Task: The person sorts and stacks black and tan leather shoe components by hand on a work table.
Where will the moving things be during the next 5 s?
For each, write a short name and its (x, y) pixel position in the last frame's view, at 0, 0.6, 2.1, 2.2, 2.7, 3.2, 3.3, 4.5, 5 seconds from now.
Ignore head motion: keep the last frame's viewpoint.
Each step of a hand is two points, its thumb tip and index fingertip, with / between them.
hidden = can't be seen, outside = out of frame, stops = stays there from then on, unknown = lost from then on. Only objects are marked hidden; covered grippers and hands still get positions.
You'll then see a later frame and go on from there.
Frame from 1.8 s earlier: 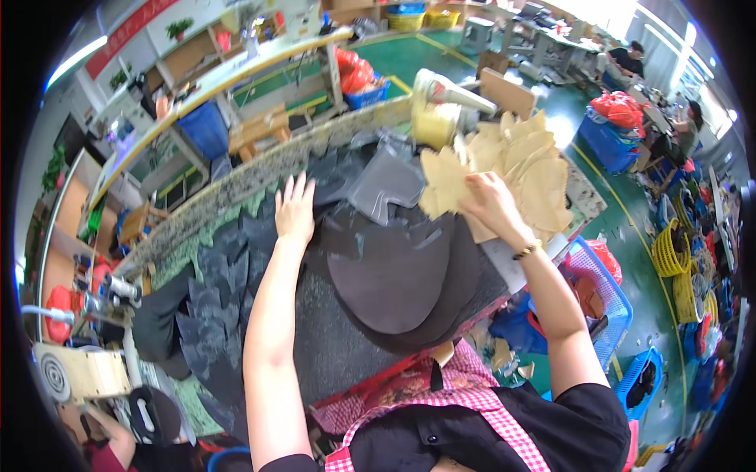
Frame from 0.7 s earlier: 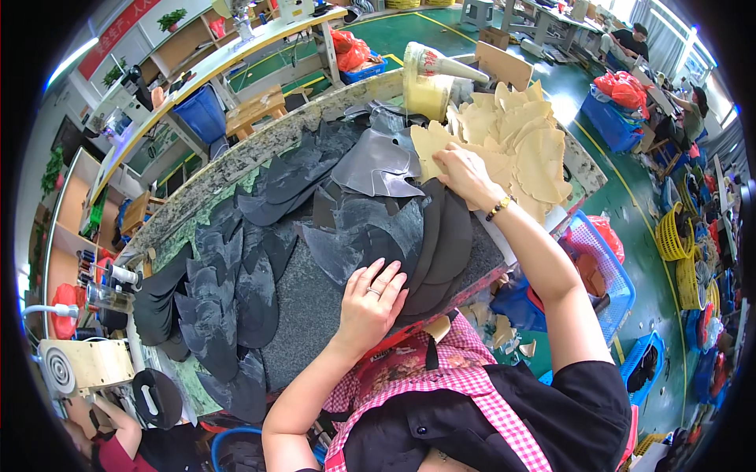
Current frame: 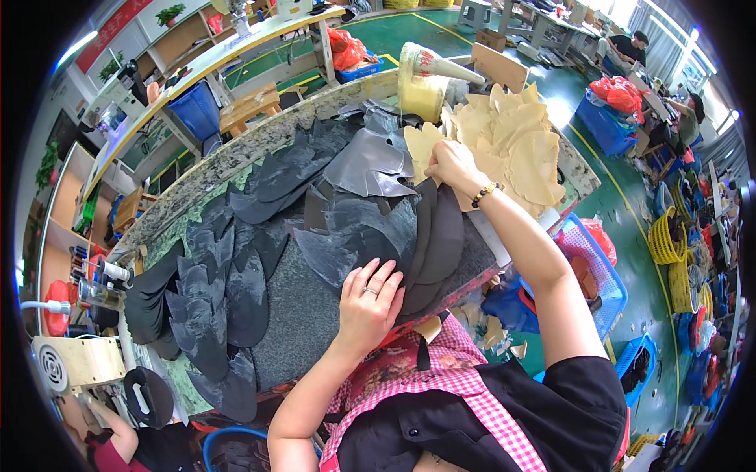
white serrated toe stiffener with tan backing: (424, 150) (425, 148) (383, 249) (369, 248) (397, 241) (355, 278) (357, 276) (374, 283) (374, 283)
dark glossy-backed lining piece: (367, 166) (367, 166) (367, 166) (367, 166) (367, 166) (367, 166) (367, 166) (367, 229) (337, 207)
left hand: (397, 290)/(397, 274) (398, 291)/(398, 274) (371, 229)/(380, 217) (360, 221)/(375, 218) (371, 325)/(373, 264) (340, 265)/(327, 268) (344, 267)/(329, 263) (344, 207)/(341, 189) (309, 203)/(308, 186)
right hand: (433, 171)/(438, 165) (430, 165)/(432, 163) (387, 237)/(389, 235) (395, 270)/(394, 268) (482, 276)/(449, 235) (387, 270)/(395, 257) (388, 271)/(403, 259) (379, 222)/(379, 182) (380, 128)/(385, 109)

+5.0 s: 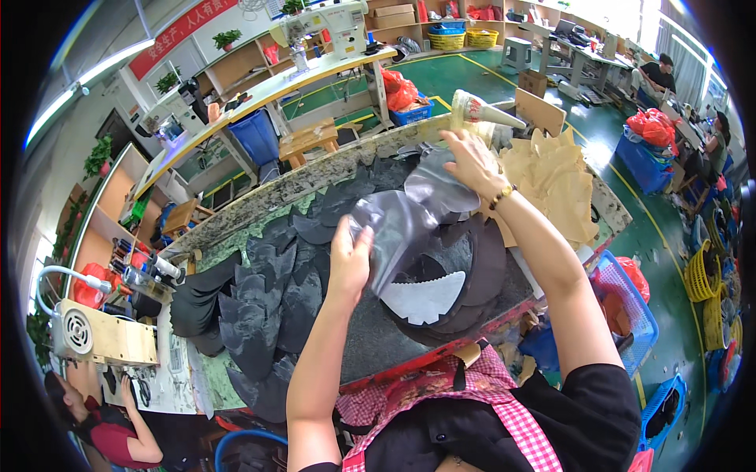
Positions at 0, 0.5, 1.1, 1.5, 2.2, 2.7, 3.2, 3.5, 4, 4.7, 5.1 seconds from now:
dark glossy-backed lining piece: (392, 234) (438, 291) (437, 300) (430, 316) (419, 342) (424, 287) (409, 287) (403, 274) (403, 274) hidden hidden
black glue-coated leather piece: hidden hidden hidden hidden hidden hidden hidden hidden (332, 212) (397, 265) (390, 262)
white serrated toe stiffener with tan backing: hidden hidden hidden hidden hidden hidden hidden hidden (481, 207) (455, 260) (434, 294)
left hand: (369, 227)/(369, 213) (401, 279)/(402, 254) (422, 277)/(427, 281) (428, 265)/(422, 259) (370, 319)/(368, 308) (384, 268)/(383, 273) (371, 277)/(359, 260) (344, 236)/(340, 212) (336, 228)/(334, 225) (428, 307)/(419, 271) (414, 276)/(415, 255)
right hand: (432, 167)/(436, 150) (406, 270)/(404, 274) (426, 308)/(423, 310) (505, 381)/(507, 367) (463, 313)/(458, 304) (461, 260)/(484, 263) (413, 344)/(388, 302) (413, 332)/(401, 299) (487, 226)/(495, 213) (467, 251)/(465, 234) (425, 272)/(424, 266)

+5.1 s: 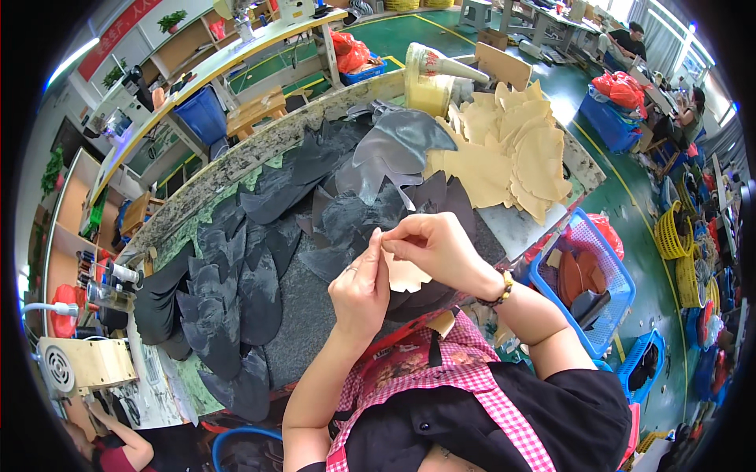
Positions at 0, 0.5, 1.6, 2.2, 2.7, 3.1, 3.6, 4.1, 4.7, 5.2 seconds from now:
white serrated toe stiffener with tan backing: (404, 270) (408, 277) (378, 268) (394, 254) (388, 266) (388, 266) (388, 266) (388, 266) (388, 266) hidden
dark glossy-backed lining piece: (404, 138) (404, 138) (404, 138) (404, 138) (394, 133) (412, 277) (402, 269) (365, 270) (395, 292) (371, 276)
left hand: (379, 250)/(378, 227) (389, 263)/(394, 236) (348, 272)/(344, 279) (425, 294)/(400, 249) (393, 259)/(337, 203) (383, 252)/(387, 241) (358, 281)/(368, 268) (335, 231)/(333, 222) (410, 360)/(410, 360) (327, 273)/(329, 279)
right hand: (391, 245)/(389, 238) (400, 261)/(396, 259) (393, 252)/(392, 235) (396, 193)/(407, 172) (433, 135)/(407, 125) (420, 226)/(411, 208) (367, 275)/(367, 284) (454, 350)/(468, 352) (428, 276)/(397, 275) (408, 238)/(412, 231)

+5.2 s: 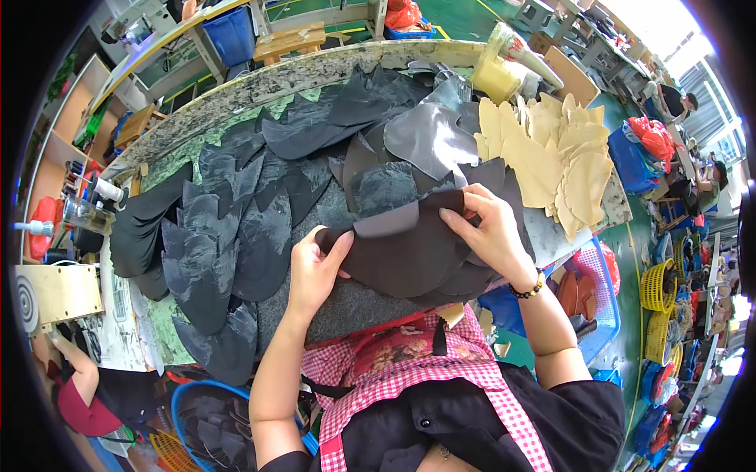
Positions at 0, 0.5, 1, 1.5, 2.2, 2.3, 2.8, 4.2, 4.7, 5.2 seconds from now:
dark glossy-backed lining piece: (402, 250) (396, 236) (399, 228) (379, 228) (415, 235) (415, 235) (415, 235) hidden hidden hidden
stack of dark leather shoe uppers: (467, 265) (467, 265) (467, 265) (467, 265) (467, 265) (467, 265) (467, 265) (425, 217) (425, 254) (423, 260)
bunch of glossy grey lining pieces: (431, 136) (431, 136) (431, 136) (431, 136) (431, 136) (431, 136) (437, 123) (459, 100) stops
left hand: (350, 235)/(348, 241) (352, 222)/(351, 233) (376, 257)/(366, 219) (368, 241)/(341, 205) (401, 233)/(396, 200) (401, 233)/(396, 200) (404, 232)/(396, 201) (379, 195)/(339, 176) (383, 226)/(354, 202) (366, 244)/(342, 225)
right hand: (450, 219)/(455, 212) (443, 227)/(459, 217) (398, 300)/(385, 250) (525, 199)/(522, 194) (401, 178)/(402, 175) (399, 179)/(403, 176) (397, 173)/(400, 150) (456, 227)/(451, 202) (468, 259)/(482, 222) (475, 274)/(457, 245)

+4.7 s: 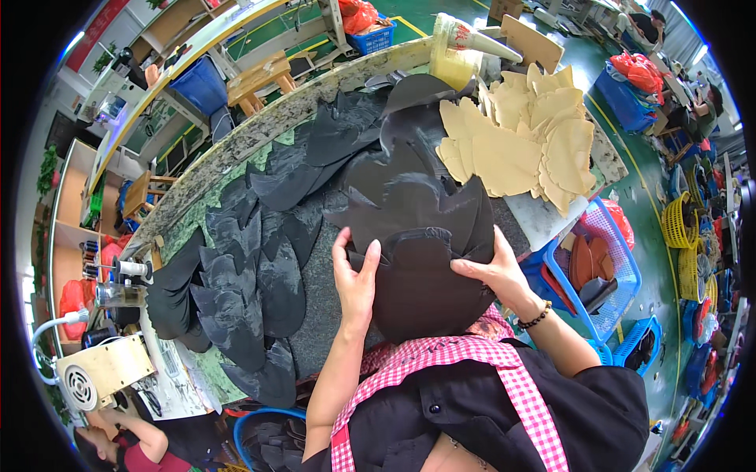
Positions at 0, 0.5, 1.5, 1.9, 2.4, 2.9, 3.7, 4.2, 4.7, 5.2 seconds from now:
stack of dark leather shoe uppers: (419, 265) (419, 271) (354, 296) (349, 268) (341, 277) (350, 279) (373, 244) (484, 200) (468, 211) (469, 182)
bunch of black glue-coated pieces: (295, 171) (295, 171) (295, 171) (295, 171) (295, 171) (295, 171) (295, 171) (302, 157) (222, 195) (234, 277)
left hand: (378, 249)/(350, 230) (367, 268)/(344, 253) (311, 288)/(289, 265) (326, 295)/(282, 271) (337, 342)/(254, 272) (323, 303)/(305, 287) (336, 263)/(318, 239) (345, 147)/(355, 130) (230, 218)/(242, 187) (360, 150)/(338, 135)
right hand: (459, 263)/(470, 220) (469, 274)/(452, 247) (414, 327)/(405, 240) (390, 304)/(405, 223) (403, 294)/(394, 241) (423, 204)/(445, 168) (417, 269)/(413, 231) (518, 229)/(495, 225) (515, 225)/(485, 220) (510, 212)/(486, 205)

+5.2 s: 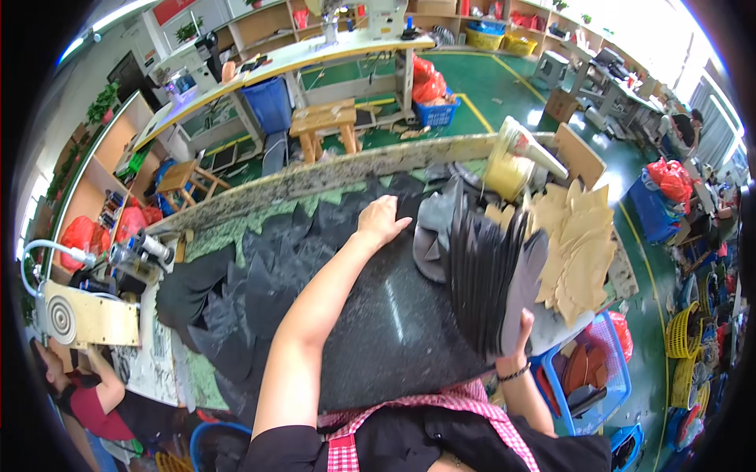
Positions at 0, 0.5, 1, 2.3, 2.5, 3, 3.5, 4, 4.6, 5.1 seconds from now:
stack of dark leather shoe uppers: (494, 278) (486, 294) (478, 288) (377, 206) (372, 206) (369, 218) stops
bunch of glossy grey lining pieces: (435, 234) (435, 234) (435, 234) (435, 234) (450, 214) (459, 233) (440, 256) (481, 180) (442, 239) (442, 239)
left hand: (405, 224)/(390, 204) (408, 216)/(382, 187) (400, 199)/(392, 184) (365, 207)/(368, 211) (353, 199)/(348, 205) (395, 276)/(391, 239) (390, 385)/(398, 370) (385, 399)/(391, 387) (413, 386)/(405, 367) (464, 316)/(459, 275)
right hand: (523, 312)/(503, 302) (514, 319)/(496, 316) (509, 314)/(493, 310) (390, 240)/(395, 203) (416, 242)/(422, 218) (466, 268)/(457, 253) (460, 288)/(447, 262) (484, 219)/(486, 189) (504, 275)/(517, 264) (498, 271)/(495, 264)

